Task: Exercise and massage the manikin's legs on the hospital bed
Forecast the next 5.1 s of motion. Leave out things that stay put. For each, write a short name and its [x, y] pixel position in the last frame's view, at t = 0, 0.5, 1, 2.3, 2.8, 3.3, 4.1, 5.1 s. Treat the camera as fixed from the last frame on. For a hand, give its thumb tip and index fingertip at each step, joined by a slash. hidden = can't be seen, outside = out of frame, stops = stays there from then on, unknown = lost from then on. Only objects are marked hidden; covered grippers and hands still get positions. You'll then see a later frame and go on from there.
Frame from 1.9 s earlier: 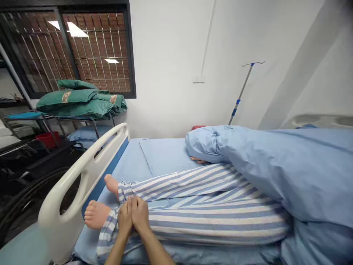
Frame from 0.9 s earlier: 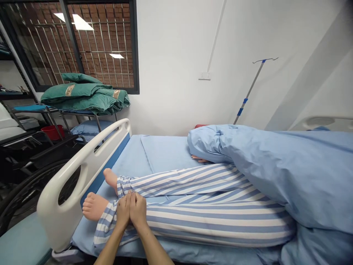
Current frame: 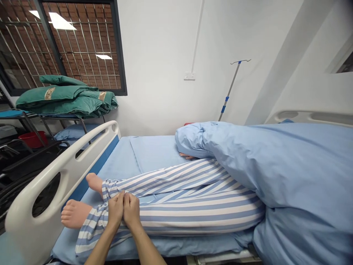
left hand: [124, 192]/[124, 201] [127, 197]/[128, 205] [131, 195]/[133, 202] [137, 192]/[137, 201] [135, 193]/[135, 204] [140, 195]/[139, 204] [145, 193]/[148, 200] [156, 191]/[157, 200]
right hand: [128, 193]/[121, 203] [128, 195]/[124, 203] [134, 193]/[129, 202] [140, 191]/[133, 200] [139, 191]/[132, 201] [143, 193]/[139, 202] [148, 190]/[144, 200] [160, 189]/[155, 198]

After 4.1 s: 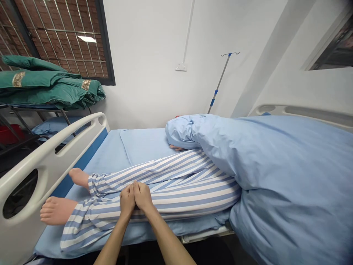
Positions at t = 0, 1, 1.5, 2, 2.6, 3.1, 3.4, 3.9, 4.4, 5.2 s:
left hand: [133, 184]/[135, 191] [144, 182]/[145, 191] [150, 184]/[148, 194] [156, 178]/[156, 187] [163, 183]/[161, 192] [170, 179]/[170, 188] [171, 181]/[172, 189] [175, 181]/[175, 189] [180, 179]/[182, 189] [189, 177]/[191, 186]
right hand: [136, 181]/[132, 192] [148, 180]/[143, 189] [156, 180]/[153, 190] [160, 178]/[158, 187] [167, 178]/[166, 188] [174, 178]/[173, 186] [174, 176]/[173, 186] [178, 179]/[176, 187] [185, 178]/[183, 186] [195, 177]/[194, 185]

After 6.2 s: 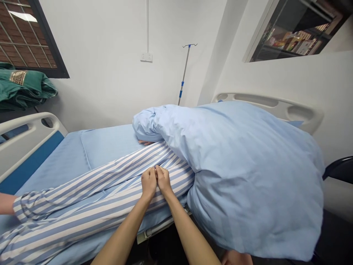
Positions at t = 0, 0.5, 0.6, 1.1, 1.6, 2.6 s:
left hand: [153, 168]/[154, 177] [155, 169]/[158, 177] [156, 170]/[159, 177] [163, 163]/[165, 171] [165, 164]/[167, 172] [112, 187]/[112, 196]
right hand: [157, 166]/[158, 175] [157, 165]/[159, 174] [157, 165]/[159, 174] [167, 162]/[166, 170] [169, 162]/[169, 170] [170, 162]/[170, 170]

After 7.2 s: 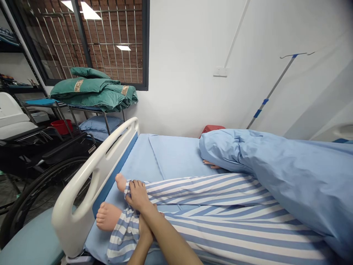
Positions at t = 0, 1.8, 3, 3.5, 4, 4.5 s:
manikin leg in striped pajamas: [190, 191] [192, 189] [219, 175] [198, 194] [231, 175] [231, 169]
right hand: [128, 195]/[129, 183] [137, 199]/[137, 185] [157, 156]/[154, 138] [134, 200]/[137, 182] [168, 153]/[166, 134] [213, 130]/[204, 125]

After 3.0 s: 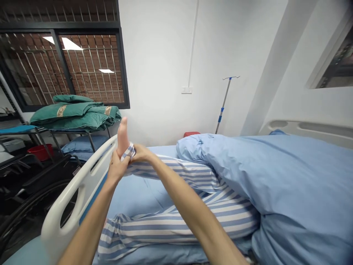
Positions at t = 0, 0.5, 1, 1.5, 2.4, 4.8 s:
manikin leg in striped pajamas: [172, 169] [167, 189] [177, 168] [175, 164] [169, 188] [161, 186]
left hand: [128, 156]/[121, 150] [118, 197]/[118, 195] [132, 150]/[122, 143] [153, 138]/[139, 122] [113, 194]/[108, 190] unknown
right hand: [128, 163]/[126, 151] [118, 206]/[121, 190] [133, 160]/[133, 147] [153, 142]/[152, 139] [120, 202]/[124, 187] [118, 203]/[121, 191]

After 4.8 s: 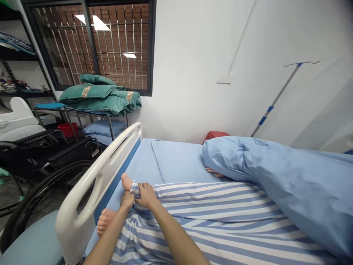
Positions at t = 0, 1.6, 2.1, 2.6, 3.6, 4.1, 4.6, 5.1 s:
manikin leg in striped pajamas: [195, 199] outside stops
manikin leg in striped pajamas: [206, 244] [206, 244] [216, 260] outside outside outside outside [283, 251]
right hand: [135, 201]/[138, 188] [132, 249]/[135, 224] [132, 250]/[135, 224] [135, 223]/[141, 201] [130, 228]/[138, 195] [126, 262]/[131, 228] [136, 224]/[144, 190] [210, 197]/[200, 157]

